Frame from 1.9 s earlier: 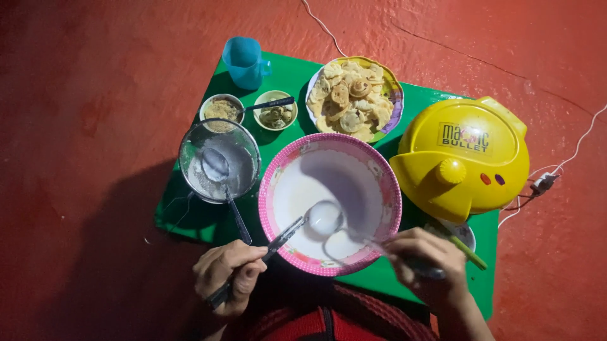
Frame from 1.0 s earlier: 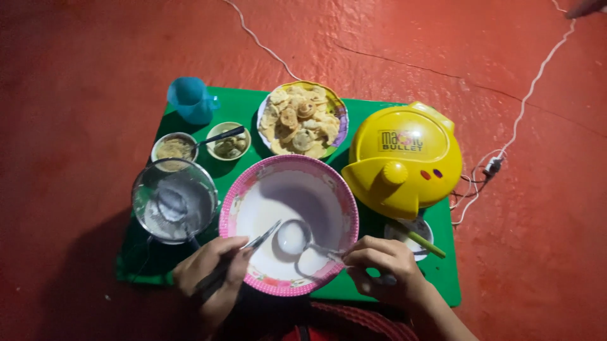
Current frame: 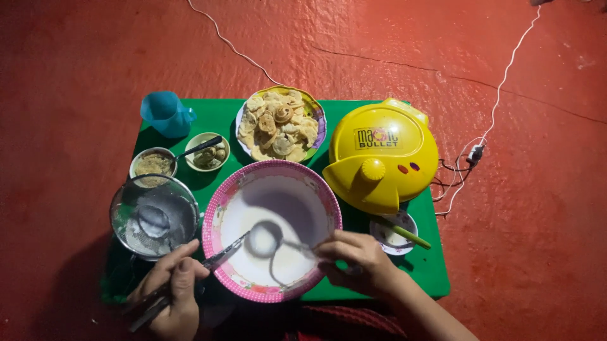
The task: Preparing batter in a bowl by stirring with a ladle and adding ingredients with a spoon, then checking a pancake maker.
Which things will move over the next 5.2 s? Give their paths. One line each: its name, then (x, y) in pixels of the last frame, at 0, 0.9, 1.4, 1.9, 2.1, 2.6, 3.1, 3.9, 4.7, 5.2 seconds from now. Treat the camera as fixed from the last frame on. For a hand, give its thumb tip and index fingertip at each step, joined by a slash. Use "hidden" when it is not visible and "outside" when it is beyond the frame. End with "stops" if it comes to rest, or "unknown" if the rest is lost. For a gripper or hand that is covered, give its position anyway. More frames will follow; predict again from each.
metal ladle: (302, 249) (320, 253) (281, 249) (303, 217) (321, 256) (277, 240) (311, 218) (282, 250) (324, 243) (339, 205)
pair of black chopsticks: (192, 278) (208, 301) (250, 305) (242, 299) (226, 288) (245, 303) (240, 302) (245, 302) (213, 292) (210, 298)
left hand: (184, 260)/(195, 241) (204, 301)/(223, 283) (258, 319)/(273, 302) (250, 312)/(265, 295) (240, 297)/(247, 277) (254, 313)/(267, 298) (249, 308)/(261, 293) (254, 311)/(265, 297) (218, 296)/(228, 284) (216, 297)/(226, 287)
right hand: (321, 264)/(319, 256) (340, 252)/(340, 258) (293, 260)/(295, 256) (311, 228)/(315, 228) (332, 248)/(335, 258) (293, 255)/(293, 245) (321, 233)/(322, 233) (299, 258)/(299, 252) (359, 224)/(354, 235) (408, 181)/(393, 187)

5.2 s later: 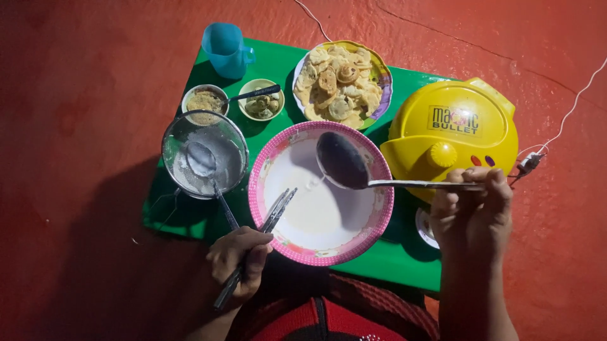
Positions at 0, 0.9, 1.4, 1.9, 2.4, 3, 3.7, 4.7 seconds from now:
metal ladle: (398, 184) (378, 214) (333, 199) (367, 223) (332, 222) (382, 239) (357, 236) (334, 222)
pair of black chopsticks: (254, 246) (260, 241) (248, 240) (258, 244) (281, 260) (260, 242) (257, 241) (282, 259)
left hand: (262, 248)/(270, 239) (265, 244)/(274, 236) (247, 245)/(256, 234) (263, 245)/(271, 236) (288, 265)/(299, 258) (265, 245)/(273, 235) (258, 249)/(267, 232) (286, 270)/(300, 258)
right hand: (491, 174)/(471, 177) (391, 223)/(388, 232) (348, 221)/(350, 212) (385, 226)/(386, 229) (349, 226)/(349, 227) (403, 235)/(399, 245) (381, 239)/(382, 244) (348, 228)/(347, 226)

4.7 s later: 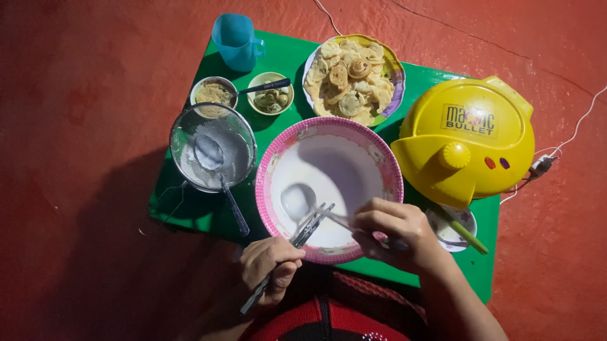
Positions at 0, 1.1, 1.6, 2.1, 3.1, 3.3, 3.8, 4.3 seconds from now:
metal ladle: (340, 221) (359, 198) (363, 187) (340, 190) (383, 204) (349, 197) (372, 192) (364, 187)
pair of black chopsticks: (286, 256) (288, 254) (291, 259) (292, 259) (264, 244) (288, 265) (288, 266) (283, 255)
left hand: (290, 267)/(304, 256) (291, 265)/(303, 254) (295, 269)/(306, 260) (294, 268)/(308, 259) (267, 250)/(278, 240) (294, 273)/(305, 263) (293, 275)/(306, 266) (290, 262)/(298, 254)
right hand: (354, 227)/(353, 226) (381, 215)/(379, 211) (375, 200)/(376, 200) (356, 213)/(356, 205) (403, 213)/(398, 219) (369, 214)/(368, 211) (387, 212)/(386, 210) (378, 213)/(376, 208)

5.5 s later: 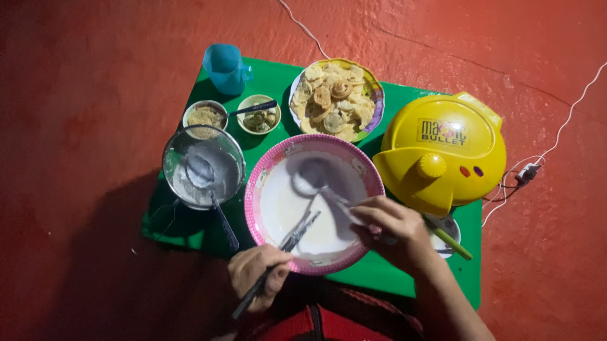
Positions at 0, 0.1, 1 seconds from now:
metal ladle: (341, 205) (363, 207) (355, 189)
pair of black chopsticks: (276, 262) (269, 257) (243, 261)
left hand: (285, 267)/(291, 259) (277, 261)/(282, 252) (248, 263)/(256, 255)
right hand: (353, 229)/(352, 214) (370, 227)/(368, 216) (399, 192)/(382, 191)

